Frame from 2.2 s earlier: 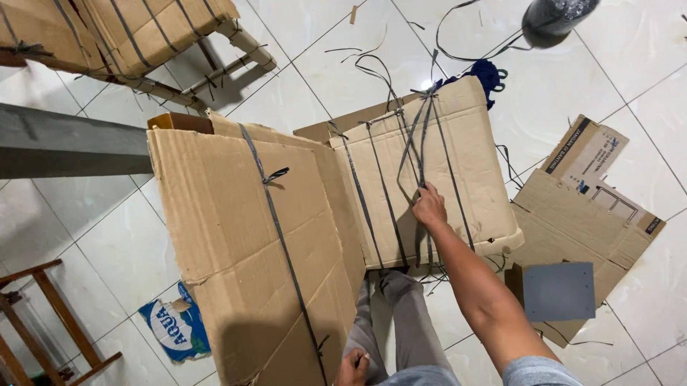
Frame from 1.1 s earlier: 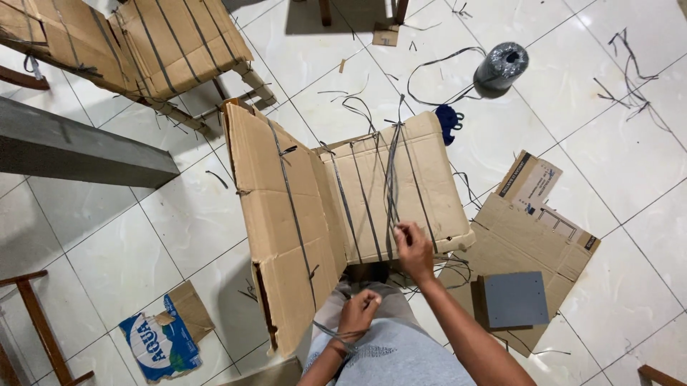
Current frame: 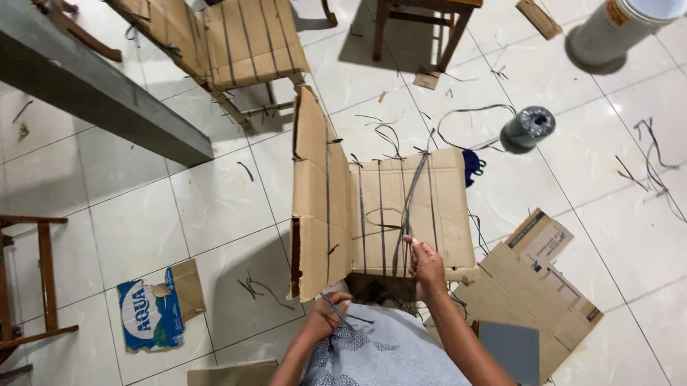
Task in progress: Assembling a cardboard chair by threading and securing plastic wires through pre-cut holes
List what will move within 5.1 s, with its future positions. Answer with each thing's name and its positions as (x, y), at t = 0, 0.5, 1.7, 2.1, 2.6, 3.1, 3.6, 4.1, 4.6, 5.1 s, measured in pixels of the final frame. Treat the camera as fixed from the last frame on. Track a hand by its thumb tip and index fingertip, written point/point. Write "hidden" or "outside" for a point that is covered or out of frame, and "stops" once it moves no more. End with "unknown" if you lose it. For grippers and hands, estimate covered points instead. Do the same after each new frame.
gray plastic tying strip: (386, 225) (387, 218) (345, 143) (359, 181) (369, 205) (356, 210) (353, 216) (352, 207) (357, 214) (359, 214)
left hand: (347, 304)/(350, 300) (308, 216)/(315, 213) (318, 142)/(319, 144) (317, 189)/(322, 192) (307, 268)/(332, 259) (331, 277)/(318, 266) (339, 282)/(339, 281) (348, 281)/(348, 282) (348, 289)/(347, 281) (348, 288)/(348, 281)
right hand: (415, 242)/(404, 239) (391, 187)/(389, 180) (355, 146)/(353, 139) (360, 197)/(356, 196) (361, 242)/(354, 240) (356, 270)/(356, 276) (348, 291)/(348, 291) (344, 304)/(345, 299) (356, 329)/(355, 317) (341, 278)/(343, 275)

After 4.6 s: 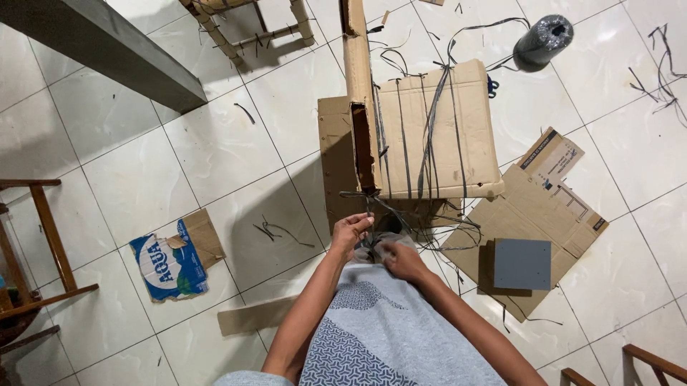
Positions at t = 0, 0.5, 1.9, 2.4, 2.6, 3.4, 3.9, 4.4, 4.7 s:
left hand: (374, 221)/(370, 216) (371, 223)/(370, 216) (371, 206)/(375, 209) (368, 216)/(372, 217) (369, 224)/(370, 217) (360, 200)/(370, 201) (357, 192)/(372, 200) (372, 209)/(374, 209) (364, 206)/(365, 218)
right hand: (384, 260)/(381, 250) (367, 210)/(367, 208) (375, 218)/(378, 207) (381, 218)/(374, 209) (381, 220)/(371, 210) (376, 216)/(377, 213) (370, 204)/(376, 212) (374, 211)/(376, 211) (372, 212)/(372, 211)

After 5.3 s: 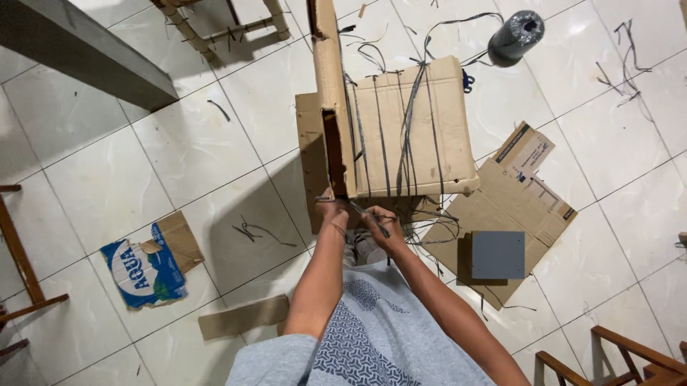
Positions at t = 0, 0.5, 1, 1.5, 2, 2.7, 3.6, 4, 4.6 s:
gray plastic tying strip: (353, 145) (349, 148) (345, 152) (357, 150) (360, 161) (361, 168) stops
left hand: (331, 187)/(334, 190) (328, 183)/(336, 185) (310, 183)/(312, 194) (327, 199)/(324, 206) (349, 203)/(345, 197) (352, 208)/(353, 206) (360, 216)/(358, 210) (353, 219)/(352, 208) (341, 200)/(348, 201)
right hand: (363, 216)/(361, 218) (367, 232)/(361, 225) (373, 233)/(364, 225) (360, 225)/(365, 214) (362, 214)/(363, 210) (361, 222)/(360, 220) (360, 207)/(364, 204) (358, 207)/(359, 203) (356, 206)/(356, 205)

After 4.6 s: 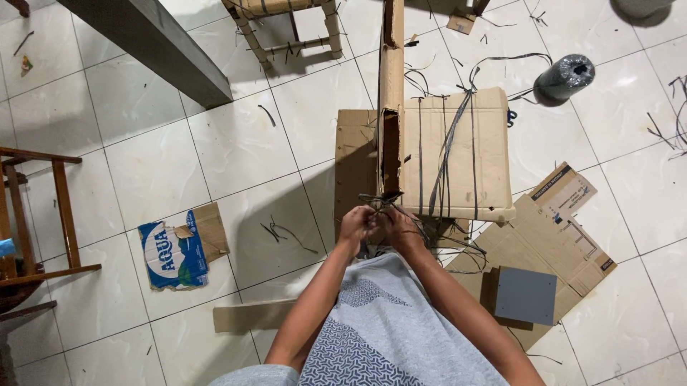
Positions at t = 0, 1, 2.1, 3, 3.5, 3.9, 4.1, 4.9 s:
gray plastic tying strip: (392, 182) (390, 182) (392, 182) (394, 179) (394, 173) (393, 172) (393, 166) (387, 156)
left hand: (367, 209)/(374, 211) (377, 208)/(377, 211) (377, 216)/(377, 210) (370, 206)/(370, 204) (363, 199)/(366, 198) (372, 203)/(369, 204) (366, 199)/(366, 204) (368, 205)/(365, 199)
right hand: (381, 217)/(381, 217) (382, 212)/(387, 207) (384, 221)/(383, 213) (383, 221)/(386, 221) (395, 218)/(393, 221) (387, 227)/(387, 217) (393, 232)/(388, 219) (382, 231)/(387, 238)

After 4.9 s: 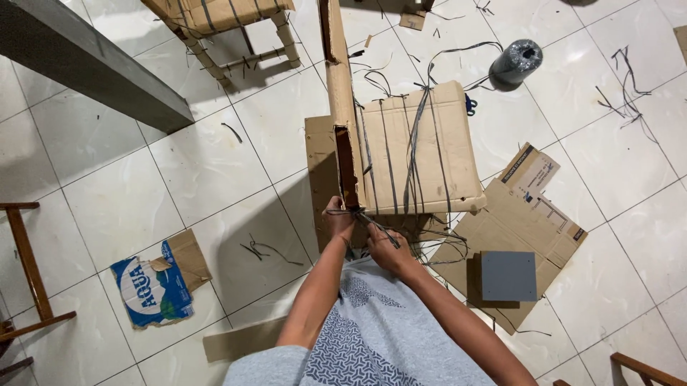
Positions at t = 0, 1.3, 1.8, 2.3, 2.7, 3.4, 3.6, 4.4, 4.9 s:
left hand: (350, 207)/(346, 202) (360, 216)/(353, 208) (379, 223)/(373, 218) (383, 215)/(372, 208) (377, 211)/(362, 200) (374, 191)/(352, 199) stops
right hand: (366, 231)/(372, 237) (390, 249)/(389, 243) (391, 221)/(389, 222) (383, 196)/(384, 198) (370, 189)/(373, 187) (371, 185)/(372, 187) (367, 186)/(370, 189) (362, 188)/(364, 191) (366, 193)/(363, 186)

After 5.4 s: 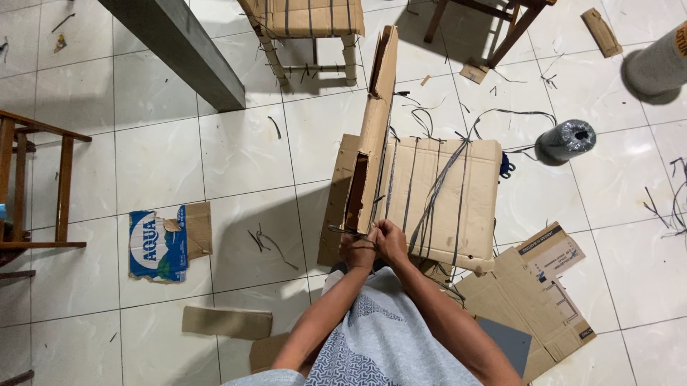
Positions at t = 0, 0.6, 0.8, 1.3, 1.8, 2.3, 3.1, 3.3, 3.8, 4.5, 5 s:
gray plastic tying strip: (384, 180) (385, 183) (383, 184) (385, 191) (385, 202) (387, 204) (368, 189) stops
gray plastic tying strip: (437, 190) (437, 190) (437, 190) (437, 190) (437, 190) (437, 190) (437, 190) (437, 190) (441, 186) (447, 192) (400, 203)
left hand: (379, 229)/(356, 232) (374, 233)/(360, 228) (373, 238)/(358, 230) (372, 250)/(360, 236) (359, 266)/(355, 256) (352, 284)/(351, 279) (347, 298)/(344, 296) (355, 305)/(353, 305) (362, 332)/(359, 330) (396, 277)/(399, 274) (371, 285)/(371, 278)
right hand: (372, 229)/(372, 228) (375, 239)/(375, 237) (375, 243)/(375, 240) (378, 255)/(379, 254) (381, 275)/(381, 274) (381, 279)/(379, 280) (417, 276)/(416, 274) (423, 256)/(423, 252) (415, 237)/(417, 232) (413, 276)/(412, 263) (389, 308)/(386, 310)

